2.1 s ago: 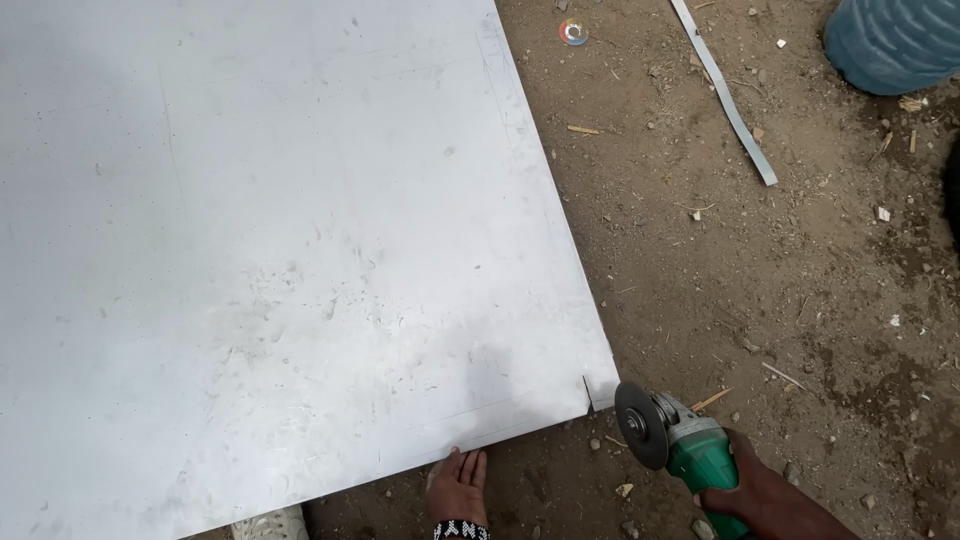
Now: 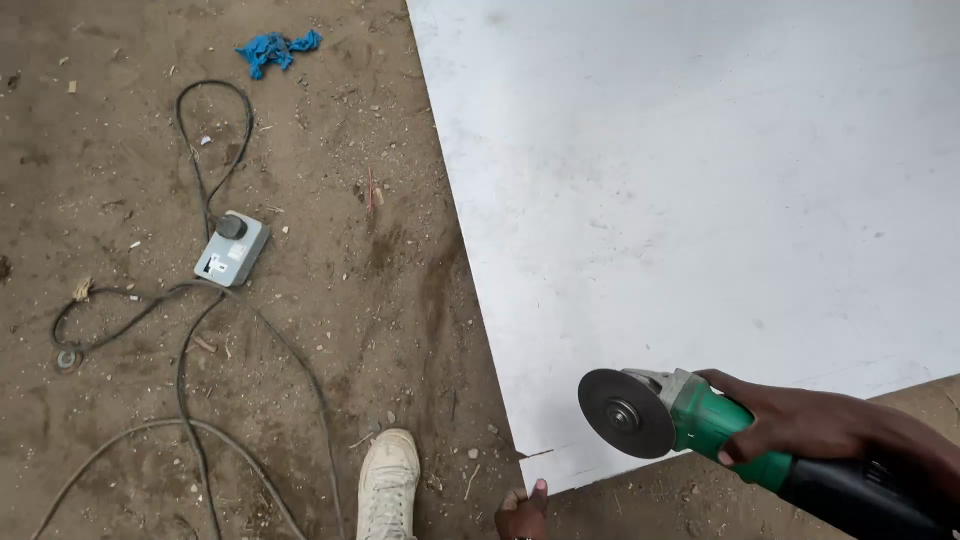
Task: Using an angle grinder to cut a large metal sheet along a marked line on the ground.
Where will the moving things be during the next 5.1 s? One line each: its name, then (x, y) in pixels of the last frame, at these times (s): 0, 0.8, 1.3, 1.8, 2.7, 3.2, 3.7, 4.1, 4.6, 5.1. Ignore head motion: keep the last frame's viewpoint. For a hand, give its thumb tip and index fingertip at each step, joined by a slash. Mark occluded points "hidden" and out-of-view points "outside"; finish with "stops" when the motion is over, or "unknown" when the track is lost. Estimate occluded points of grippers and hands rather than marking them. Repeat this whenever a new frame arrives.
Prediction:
green angle grinder: (717, 424) outside outside outside outside outside (643, 534) (648, 535) outside outside
left hand: (538, 497)/(535, 519) (555, 523)/(554, 536) (552, 517)/(548, 530) stops
right hand: (729, 480)/(681, 412) outside outside/(663, 504) outside/(647, 495) outside/(646, 496) outside/(641, 492) outside/(631, 489) outside/(632, 493) outside/(637, 504) outside/(656, 503)

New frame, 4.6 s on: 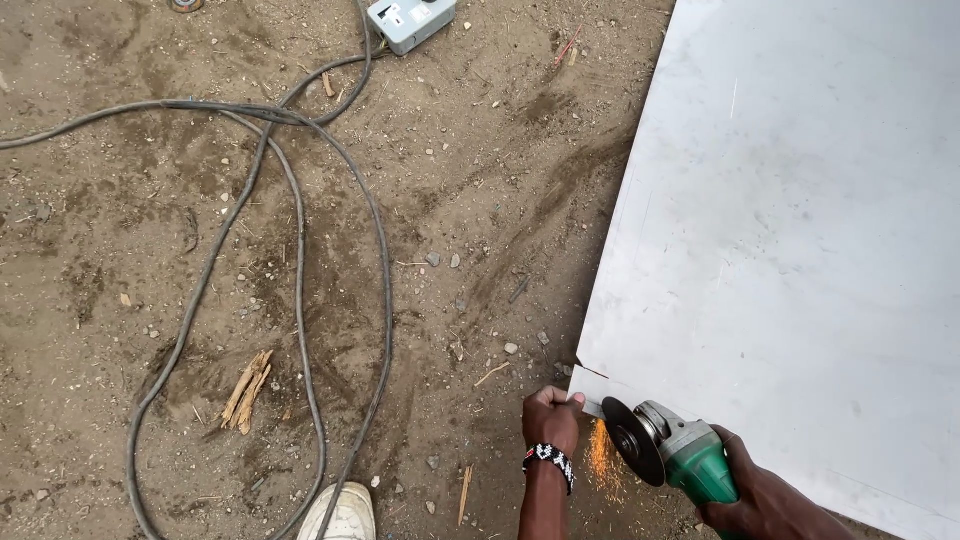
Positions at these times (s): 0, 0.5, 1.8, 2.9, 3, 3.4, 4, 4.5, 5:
green angle grinder: (701, 469) (717, 479) (666, 511) (659, 506) (659, 505) (669, 472) (675, 446) (659, 468) (622, 520)
left hand: (581, 397)/(574, 405) (582, 398)/(578, 408) (561, 402)/(567, 395) stops
right hand: (703, 507)/(699, 430) (724, 524)/(717, 443) (630, 535)/(670, 481) (646, 530)/(689, 486) (644, 525)/(685, 482) (654, 494)/(681, 455) (662, 468)/(678, 433) (646, 488)/(681, 451) (645, 508)/(643, 492)

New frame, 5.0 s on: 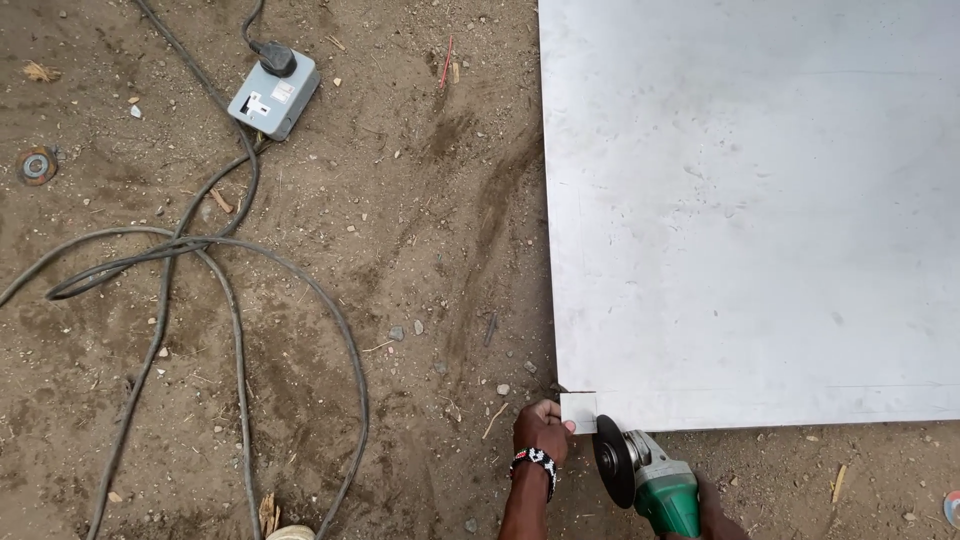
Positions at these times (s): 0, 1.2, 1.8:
green angle grinder: (667, 501) (669, 472) (659, 461)
right hand: (684, 483)/(678, 465) (657, 502)/(690, 442) (646, 490)/(678, 440)

